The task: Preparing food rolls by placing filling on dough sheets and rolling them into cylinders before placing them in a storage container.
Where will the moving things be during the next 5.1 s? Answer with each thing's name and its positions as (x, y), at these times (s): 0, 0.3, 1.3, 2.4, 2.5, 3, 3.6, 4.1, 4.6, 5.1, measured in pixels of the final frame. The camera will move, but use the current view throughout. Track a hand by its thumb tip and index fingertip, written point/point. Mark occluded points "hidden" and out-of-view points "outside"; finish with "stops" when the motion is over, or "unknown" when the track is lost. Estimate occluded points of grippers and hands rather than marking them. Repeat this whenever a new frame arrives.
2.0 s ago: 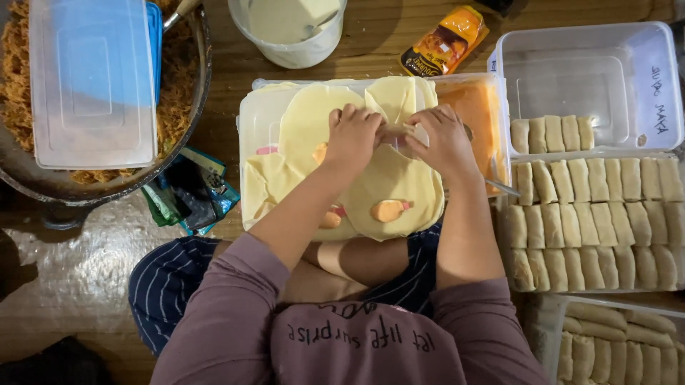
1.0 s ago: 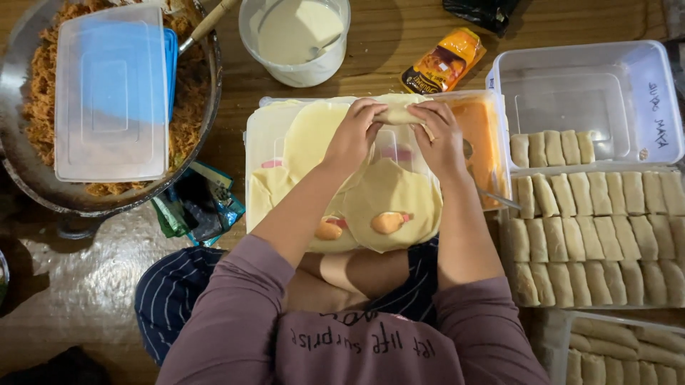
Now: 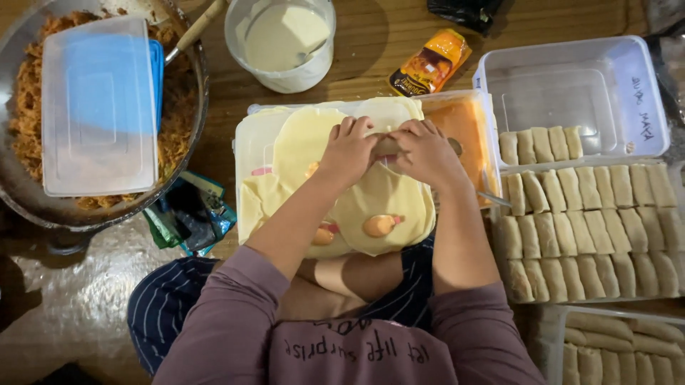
pale filled dough roll: (386, 143) (390, 139) (407, 120) (398, 120) (400, 109) (436, 124) (473, 119) (482, 112) (647, 112) (600, 133)
left hand: (379, 151)/(379, 141) (379, 154)/(376, 133) (404, 126)/(402, 109) (371, 110)/(388, 105) (379, 106)/(402, 87) (405, 149)/(399, 105) (269, 150)/(262, 130) (265, 147)/(257, 132) (250, 148)/(242, 134) (258, 139)/(253, 121)
right hand: (399, 157)/(395, 139) (410, 155)/(401, 131) (399, 154)/(421, 96) (381, 142)/(407, 99) (405, 127)/(417, 95) (431, 128)/(433, 110) (467, 121)/(463, 106) (481, 114)/(479, 101) (634, 121)/(646, 117) (593, 138)/(612, 135)

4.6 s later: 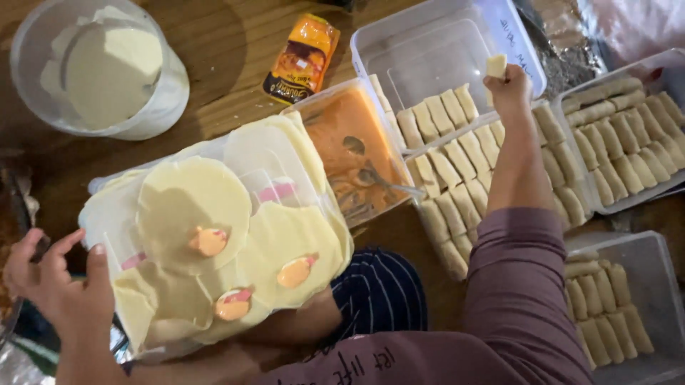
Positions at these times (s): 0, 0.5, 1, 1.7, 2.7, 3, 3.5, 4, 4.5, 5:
pale filled dough roll: (496, 75) (470, 96) stops
pale filled dough roll: (194, 215) (194, 215) (194, 215) (194, 215) (194, 215) (194, 215) (191, 220) (181, 225) (183, 227) (202, 226)
left hand: (100, 250)/(82, 239) (113, 231)/(96, 213) (133, 221)/(117, 203) (160, 239)/(146, 229) (206, 252)/(187, 247) (198, 253)/(189, 256) (199, 252)/(195, 249) (179, 241)/(176, 240) (161, 258)/(164, 253) (206, 264)/(195, 246)
right hand: (489, 83)/(497, 77) (466, 101)/(480, 94) unknown

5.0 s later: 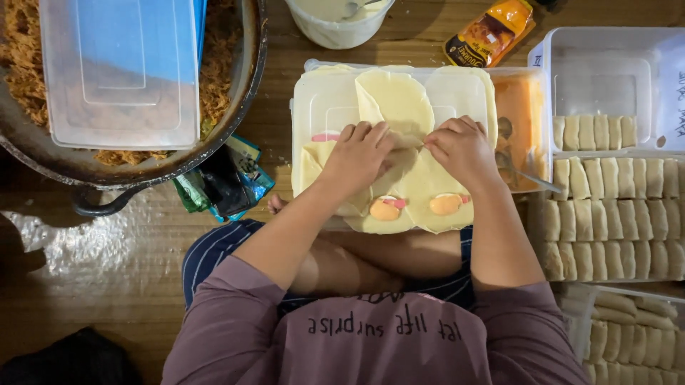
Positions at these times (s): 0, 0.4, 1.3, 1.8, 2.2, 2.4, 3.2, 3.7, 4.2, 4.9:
pale filled dough roll: (399, 130) (391, 128) (381, 130) (379, 120) (380, 119) (380, 119) (381, 123) (382, 123) (378, 127) (381, 113)
left hand: (390, 163)/(389, 144) (384, 137)/(379, 110) (383, 157)/(376, 133) (383, 158)/(381, 131) (385, 169)/(388, 138) (386, 170)/(386, 140) (375, 141)/(370, 130) (375, 153)/(370, 135) (375, 156)/(371, 132) (374, 132)/(368, 119)
right hand: (430, 147)/(430, 142) (408, 138)/(406, 139) (396, 152)/(392, 130) (399, 102)/(391, 92) (396, 100)/(397, 92) (393, 99)/(395, 94) (393, 146)/(392, 128) (396, 139)/(400, 139) (392, 152)/(389, 134) (395, 124)/(397, 120)

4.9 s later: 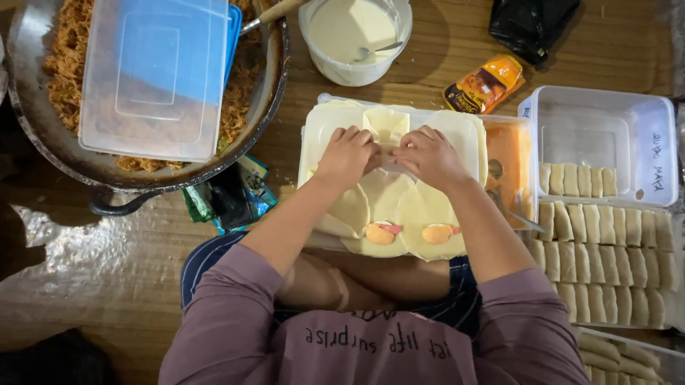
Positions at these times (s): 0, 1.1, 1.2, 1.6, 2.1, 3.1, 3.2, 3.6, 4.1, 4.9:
pale filled dough roll: (386, 145) (390, 146) (391, 147) (388, 145) (390, 144) (391, 146) (390, 147) (393, 128) (392, 129) (399, 111)
left hand: (379, 162)/(374, 150) (377, 163)/(376, 145) (383, 166)/(381, 146) (398, 178)/(395, 154) (396, 182)/(398, 156) (380, 166)/(379, 148) (382, 163)/(375, 152) (379, 135)/(380, 127) (380, 136)/(379, 128) (381, 125)/(379, 111)
right hand: (399, 157)/(400, 153) (418, 151)/(409, 139) (419, 148)/(410, 142) (421, 139)/(403, 133) (401, 134)/(396, 130) (409, 143)/(405, 138) (400, 162)/(399, 149) (407, 136)/(407, 130) (406, 146)/(400, 128) (405, 121)/(406, 96)

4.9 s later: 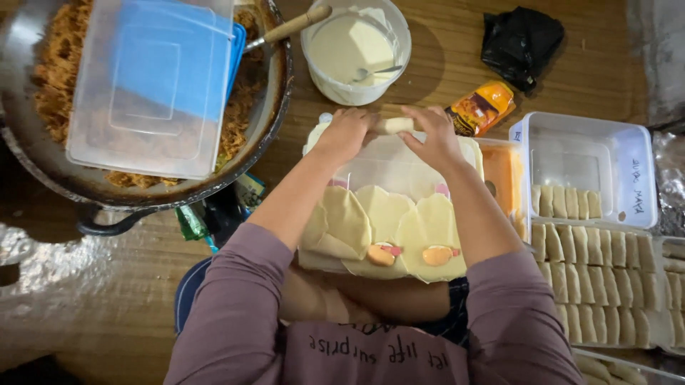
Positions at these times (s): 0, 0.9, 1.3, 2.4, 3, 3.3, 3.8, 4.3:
pale filled dough roll: (395, 125) (369, 200) (463, 223) (615, 211) (597, 204) stops
pale filled dough roll: (433, 241) (433, 241) (433, 241) (433, 241) (433, 241) (416, 245) (412, 242) (409, 239)
left hand: (377, 138)/(375, 124) (313, 173)/(380, 177) (406, 246)/(457, 275) (396, 175)/(401, 172) (409, 266)/(408, 251) (403, 268)/(399, 267) (398, 249)/(387, 244) (378, 257)/(374, 255)
right hand: (400, 135)/(402, 110) (352, 251)/(376, 187) (490, 216)/(476, 195) (611, 208)/(621, 206) (483, 253)/(487, 246) (431, 276)/(439, 268) (417, 256)/(417, 251) (417, 264)/(412, 244)

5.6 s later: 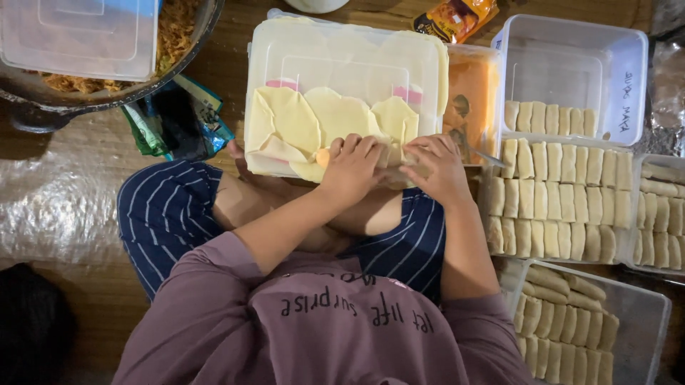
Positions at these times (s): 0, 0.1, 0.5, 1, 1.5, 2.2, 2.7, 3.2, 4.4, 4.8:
pale filled dough roll: (394, 145) (393, 147) (393, 146) (398, 133) (398, 109) (401, 110) (405, 100) (411, 99) (414, 109) (414, 120)
left hand: (384, 177)/(381, 150) (385, 177)/(380, 152) (386, 167)/(384, 154) (386, 142)/(378, 134) (378, 116)/(379, 105) (387, 125)/(388, 110) (389, 105)/(384, 96) (405, 111)/(407, 92) (417, 114)/(416, 88) (410, 100)/(426, 92)
right hand: (403, 163)/(403, 147) (399, 168)/(400, 147) (399, 163)/(396, 146) (408, 148)/(411, 138) (421, 117)/(420, 112) (409, 129)/(407, 110) (419, 116)/(419, 95) (421, 97)/(431, 79) (440, 90)/(445, 81) (432, 88)/(437, 82)

